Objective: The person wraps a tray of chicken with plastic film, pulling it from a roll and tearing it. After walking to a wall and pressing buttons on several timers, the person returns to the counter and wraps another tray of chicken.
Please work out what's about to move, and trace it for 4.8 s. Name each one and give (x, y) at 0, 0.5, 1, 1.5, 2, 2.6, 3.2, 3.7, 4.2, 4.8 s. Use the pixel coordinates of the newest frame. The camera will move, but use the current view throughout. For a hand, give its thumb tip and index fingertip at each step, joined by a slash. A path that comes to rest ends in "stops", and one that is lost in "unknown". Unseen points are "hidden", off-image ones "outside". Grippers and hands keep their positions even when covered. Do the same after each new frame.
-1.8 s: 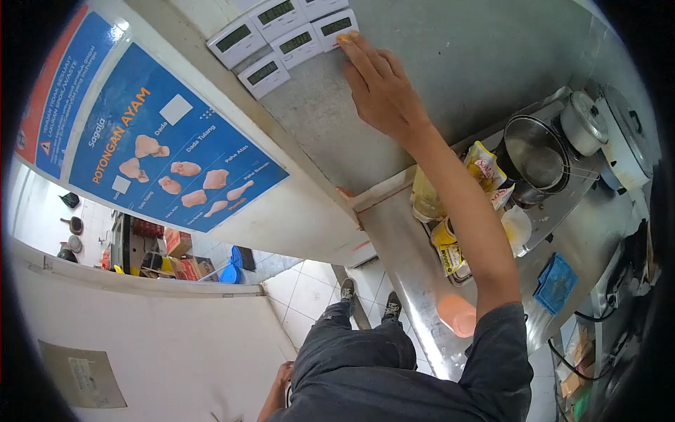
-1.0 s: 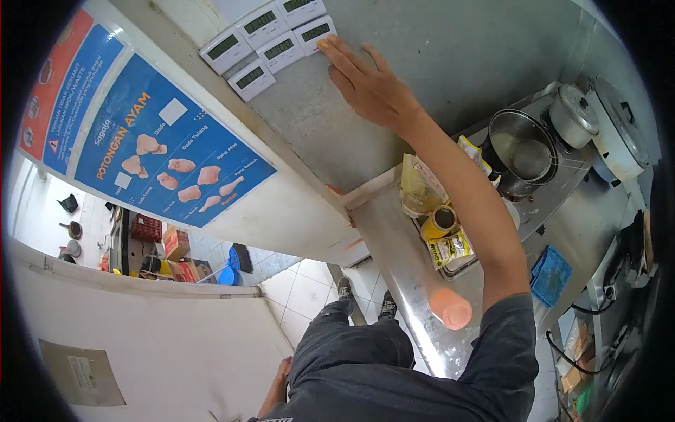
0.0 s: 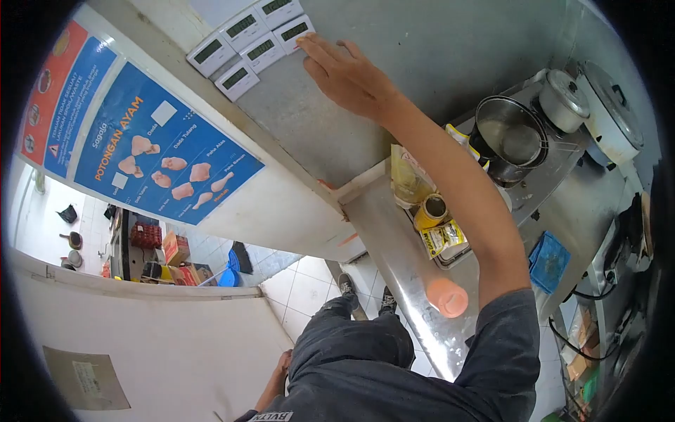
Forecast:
left hand: (298, 350)/(297, 350) (298, 345)/(297, 345) (301, 60)/(314, 80) (302, 40)/(315, 52) (298, 40)/(314, 49) (302, 40)/(315, 48) (298, 40)/(314, 49) (301, 44)/(312, 53) (339, 271)/(338, 279) (278, 343)/(279, 352)
right hand: (320, 67)/(321, 64) (325, 76)/(320, 66) (309, 40)/(317, 53) (311, 35)/(313, 48) (310, 36)/(312, 47) (310, 37)/(310, 49) (307, 34)/(308, 47) (309, 42)/(311, 50) (304, 43)/(322, 30) (302, 43)/(317, 31)

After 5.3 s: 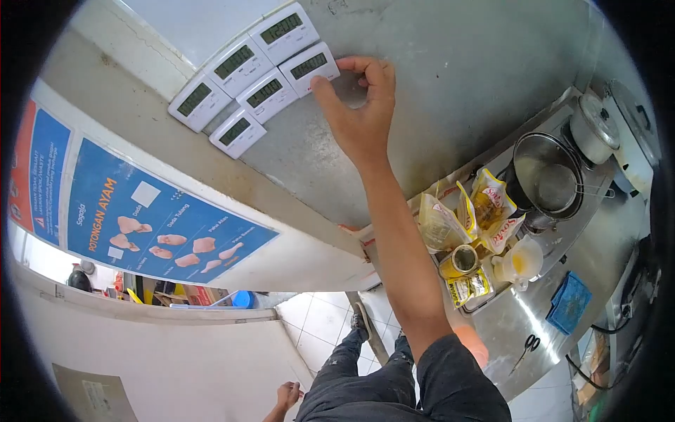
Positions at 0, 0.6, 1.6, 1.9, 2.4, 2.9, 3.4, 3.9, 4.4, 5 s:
left hand: (298, 381)/(297, 385) (296, 384)/(297, 388) (296, 383)/(296, 388) (296, 384)/(297, 388) (297, 383)/(298, 388) (295, 386)/(293, 389) (287, 367)/(289, 375) (236, 313)/(240, 316) (220, 306)/(225, 314) (177, 249)/(181, 253)
right hand: (319, 83)/(340, 66) (322, 83)/(341, 64) (321, 85)/(346, 63) (318, 85)/(344, 64) (307, 91)/(345, 63) (338, 98)/(385, 65) (195, 376)/(194, 361) (289, 289)/(297, 286) (274, 247)/(278, 245) (208, 208)/(210, 208)

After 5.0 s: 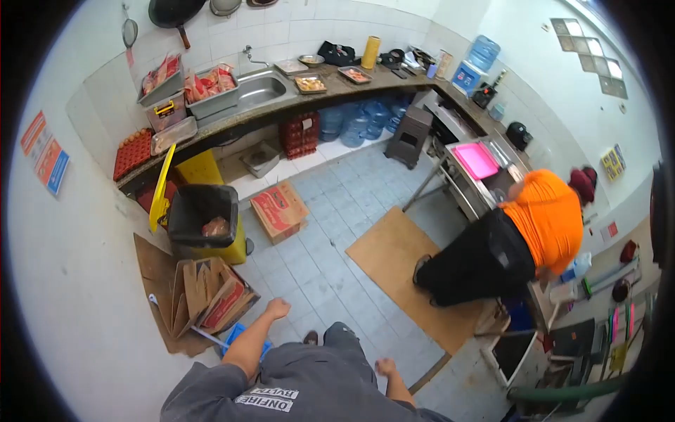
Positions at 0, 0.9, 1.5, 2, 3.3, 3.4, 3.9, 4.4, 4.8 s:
yellow roll of plastic film: (371, 52) (371, 52) (371, 52) (377, 49) (368, 91) (368, 90) (370, 81) stops
left hand: (288, 305)/(284, 309) (310, 181)/(310, 187) (355, 86)/(351, 90) (355, 85)/(358, 87) (351, 75)/(354, 82) (350, 75)/(353, 82) (376, 66)/(368, 65) (386, 71)/(384, 71) (374, 70)/(372, 70)
right hand: (376, 356)/(376, 362) (374, 132)/(374, 134) (380, 45)/(381, 41) (382, 45)/(384, 41) (377, 72)/(375, 74) (377, 71)/(375, 72) (386, 65)/(386, 66) (391, 61)/(391, 62) (390, 57)/(392, 60)

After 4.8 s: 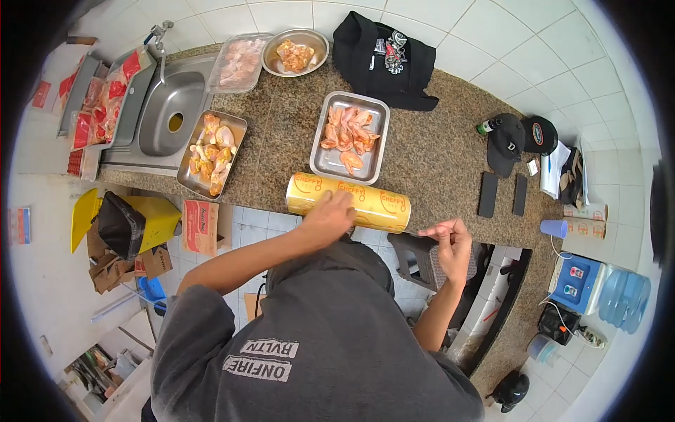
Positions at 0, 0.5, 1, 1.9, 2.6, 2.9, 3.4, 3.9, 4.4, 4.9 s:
yellow roll of plastic film: (349, 203) (349, 202) (345, 206) (329, 190) (339, 184) stops
steel tray of chicken wings: (350, 137) (350, 137) (350, 137) (350, 137) (350, 137) (350, 137) (359, 132) (361, 125) (362, 119) (366, 93)
left hand: (348, 219)/(352, 211) (307, 211)/(304, 208) (302, 236)/(299, 232) (282, 106)/(270, 105) (343, 75)/(344, 75) (337, 71)/(333, 71) (341, 96)/(343, 98) (333, 86)/(338, 87) (339, 84)/(339, 81) (331, 38)/(335, 47)
right hand: (441, 220)/(438, 227) (417, 212)/(417, 213) (403, 251)/(402, 249) (465, 158)/(471, 160) (400, 90)/(397, 92) (404, 85)/(402, 88) (391, 108)/(390, 109) (412, 114)/(400, 110) (402, 108)/(401, 103) (431, 68)/(426, 65)

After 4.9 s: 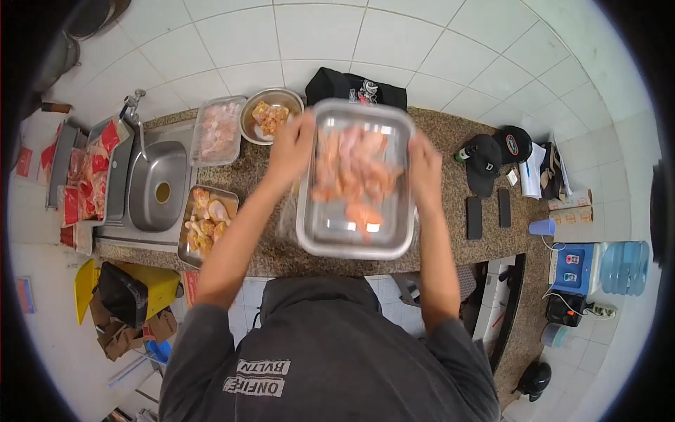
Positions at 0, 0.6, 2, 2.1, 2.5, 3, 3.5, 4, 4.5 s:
yellow roll of plastic film: (337, 247) (337, 247) (358, 257) (353, 263) (357, 253) (367, 257) (356, 271) (343, 286) (346, 287)
steel tray of chicken wings: (356, 179) (341, 238) (361, 223) (361, 223) (361, 223) (357, 218) (356, 226) stops
left hand: (311, 117)/(315, 122) (311, 203)/(313, 204) (281, 256)/(296, 255) (281, 263)/(296, 265) (334, 191)/(329, 177) (361, 187)/(356, 182) (359, 185)/(356, 179) (360, 186)/(357, 179) (364, 188)/(359, 182)
right hand: (411, 136)/(405, 128) (375, 207)/(371, 203) (425, 247)/(412, 247) (428, 251)/(412, 250) (418, 231)/(405, 236) (416, 243)/(404, 252) (402, 265)/(390, 283) (387, 275)/(378, 291) (378, 268)/(381, 285)

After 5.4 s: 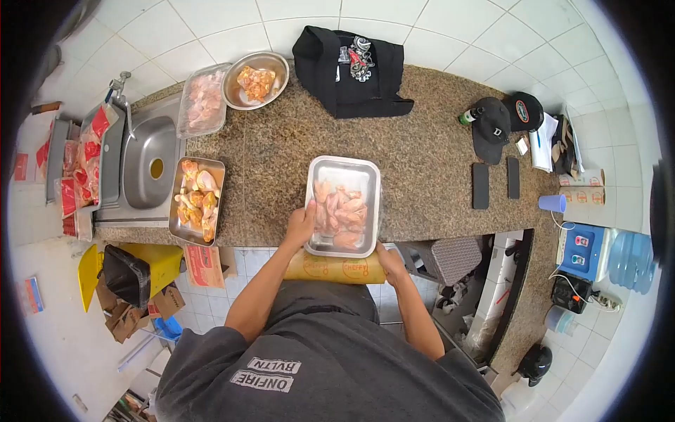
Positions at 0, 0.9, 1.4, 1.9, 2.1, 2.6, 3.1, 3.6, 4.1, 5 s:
yellow roll of plastic film: (334, 268) (293, 183) (293, 183) (293, 183) (293, 183) (293, 183) (281, 55) outside (259, 118) (368, 165)
steel tray of chicken wings: (343, 207) (336, 165) (331, 70) (346, 212) (341, 211) (325, 196) (321, 186) (321, 186) (322, 186) (335, 115)
left hand: (313, 199)/(313, 218) (300, 153)/(301, 177) (273, 52)/(279, 78) (311, 203)/(313, 220) (305, 200)/(308, 215) (286, 187)/(282, 205) (263, 95)/(275, 106) (240, 155)/(251, 156) (295, 184)/(297, 184) (335, 86)/(325, 92)
right hand: (375, 237)/(373, 254) (388, 180)/(390, 179) (402, 49)/(385, 43) (385, 187)/(381, 183) (375, 189)/(370, 185) (363, 182)/(370, 181) (370, 83)/(369, 95) (392, 116)/(381, 126) (406, 112)/(389, 116) (413, 168)/(408, 180)

